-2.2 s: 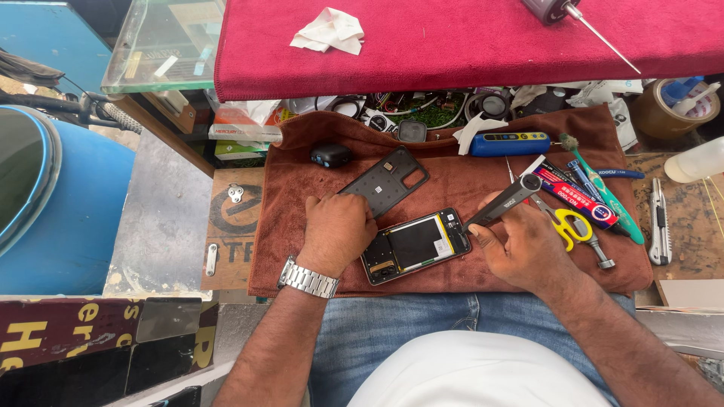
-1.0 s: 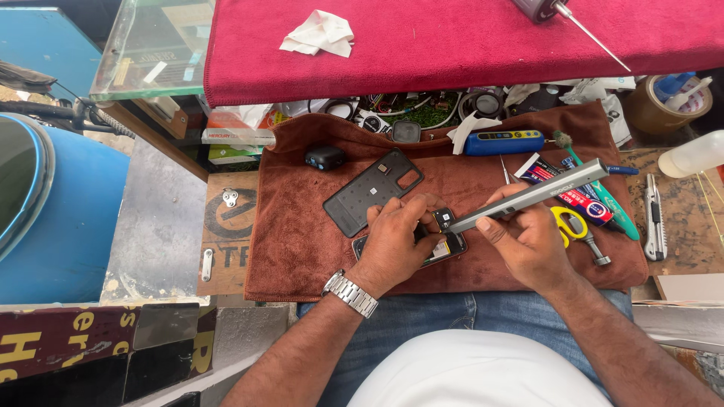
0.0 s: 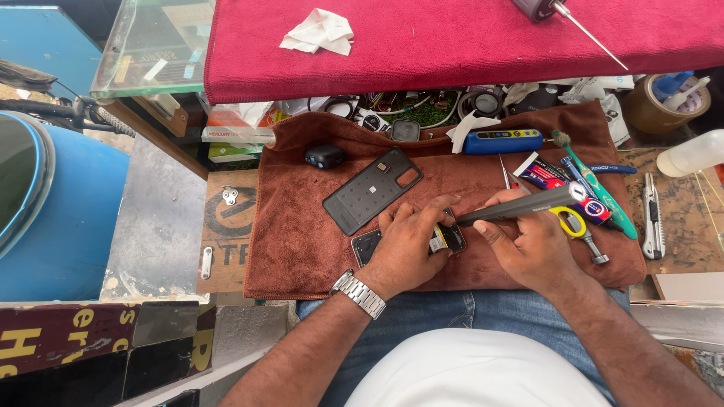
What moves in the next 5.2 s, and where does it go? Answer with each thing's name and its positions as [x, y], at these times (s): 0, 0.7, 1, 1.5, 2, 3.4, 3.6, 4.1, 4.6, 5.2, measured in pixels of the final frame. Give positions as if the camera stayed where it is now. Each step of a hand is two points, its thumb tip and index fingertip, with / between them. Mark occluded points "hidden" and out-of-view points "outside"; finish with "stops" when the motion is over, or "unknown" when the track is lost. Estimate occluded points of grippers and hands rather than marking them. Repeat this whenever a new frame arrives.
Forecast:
grey pen-shaped electric screwdriver: [520, 206] [498, 199] [498, 199] [487, 195] [480, 189] [486, 186] [485, 186] [480, 204] stops
tiny metal connector piece: [381, 166] [381, 166] [381, 166] [381, 166] [381, 166] [381, 166] [381, 166] [381, 166] [436, 203] [507, 251]
left hand: [442, 257]/[457, 201] [447, 258]/[453, 196] [448, 260]/[452, 197] [437, 251]/[436, 194] [335, 181]/[326, 165] [350, 179]/[339, 184] [351, 178]/[336, 187] [348, 172]/[339, 182] [361, 189]/[338, 191] [403, 289]/[403, 220]
right hand: [477, 225]/[488, 209] [472, 224]/[470, 205] [470, 224]/[470, 207] [463, 224]/[465, 205] [458, 221]/[461, 199] [458, 220]/[464, 203] [459, 220]/[464, 201] [476, 221]/[487, 195] [378, 173]/[384, 169] [509, 258]/[511, 246]

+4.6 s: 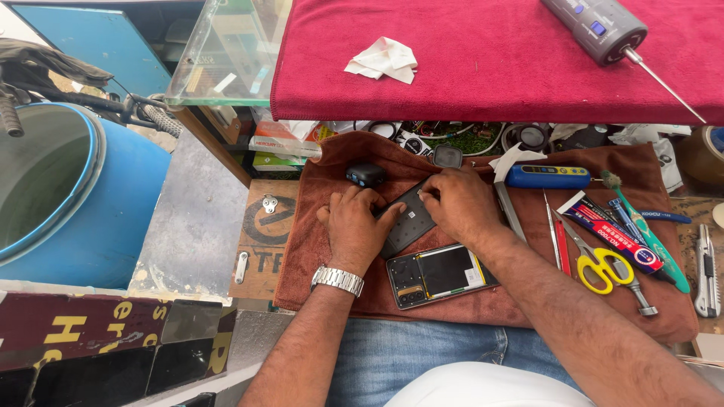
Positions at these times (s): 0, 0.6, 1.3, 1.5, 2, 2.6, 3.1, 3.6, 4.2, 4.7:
smartphone with back removed: [441, 275] [452, 275] [468, 235] [463, 226] [445, 226] [498, 183] [505, 184] [517, 199] [526, 207] [524, 205]
tiny metal connector piece: [480, 234] [551, 290] [582, 297] [582, 294] [574, 299] [564, 294] [580, 294] [601, 313] [569, 307] [564, 298]
left hand: [403, 210]/[380, 209] [439, 316]/[446, 247] [474, 240]/[471, 229] [483, 218]/[475, 205] [411, 197]/[473, 209] [422, 148]/[549, 175] [422, 146]/[557, 157] [428, 162]/[556, 150] [436, 175]/[567, 167] [434, 168]/[566, 162]
right hand: [421, 196]/[428, 192] [551, 297]/[553, 285] [579, 304]/[581, 294] [579, 303]/[580, 293] [572, 306]/[573, 294] [564, 301]/[565, 293] [577, 303]/[578, 291] [603, 326]/[607, 311] [579, 318]/[567, 304] [579, 309]/[563, 300]

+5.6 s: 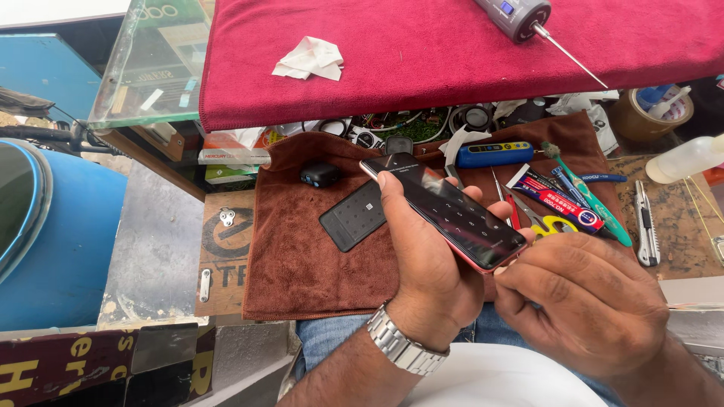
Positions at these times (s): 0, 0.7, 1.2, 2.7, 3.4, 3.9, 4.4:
smartphone with back removed: [443, 213] [453, 222] [452, 221] [477, 201] [424, 183] [430, 245] [409, 242]
red and blue glue tube: [555, 199] [555, 199] [555, 199] [555, 199] [555, 199] [559, 197] [693, 192]
left hand: [376, 183]/[456, 187] [386, 189]/[467, 202] [385, 194]/[464, 207] [413, 156]/[521, 196] [422, 217]/[407, 187] [445, 280]/[424, 204] [523, 242]/[507, 219]
right hand: [495, 271]/[509, 270] [494, 290]/[505, 277] [498, 269]/[497, 265] [532, 266]/[531, 249] [474, 250]/[481, 218] [550, 229]/[572, 195] [571, 211]/[559, 219]

